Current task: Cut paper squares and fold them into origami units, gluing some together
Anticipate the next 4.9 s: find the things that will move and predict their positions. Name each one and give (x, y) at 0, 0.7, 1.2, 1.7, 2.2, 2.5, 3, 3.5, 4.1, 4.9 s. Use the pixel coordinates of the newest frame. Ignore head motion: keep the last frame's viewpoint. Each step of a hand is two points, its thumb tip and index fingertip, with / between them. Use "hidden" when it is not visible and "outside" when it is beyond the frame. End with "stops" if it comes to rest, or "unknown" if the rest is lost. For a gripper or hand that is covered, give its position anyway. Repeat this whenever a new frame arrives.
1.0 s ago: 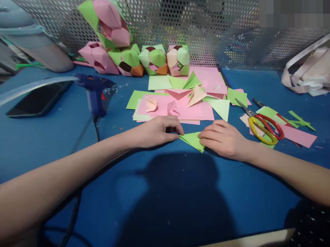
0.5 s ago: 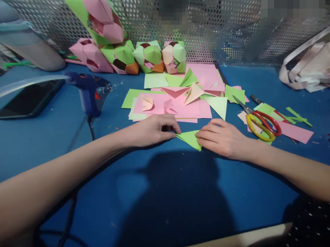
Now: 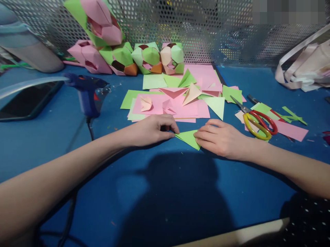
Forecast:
green folded paper: (190, 139) (190, 139) (190, 139) (195, 139) (192, 139) (193, 139) (195, 140) (196, 138) (196, 131) (196, 135)
left hand: (176, 135)/(178, 135) (177, 135)/(178, 135) (173, 135)/(177, 135) (182, 143)/(193, 142) (178, 138)/(180, 145) (179, 141)/(187, 140) (193, 155)/(193, 141) (190, 154)/(179, 147) (187, 130)/(186, 134) (180, 130)/(182, 131)
right hand: (203, 143)/(199, 142) (204, 144)/(199, 145) (205, 145)/(200, 145) (205, 146)/(204, 148) (205, 145)/(204, 148) (205, 145)/(204, 148) (205, 146)/(203, 146) (216, 140)/(213, 140) (212, 120)/(211, 119) (206, 132)/(196, 109)

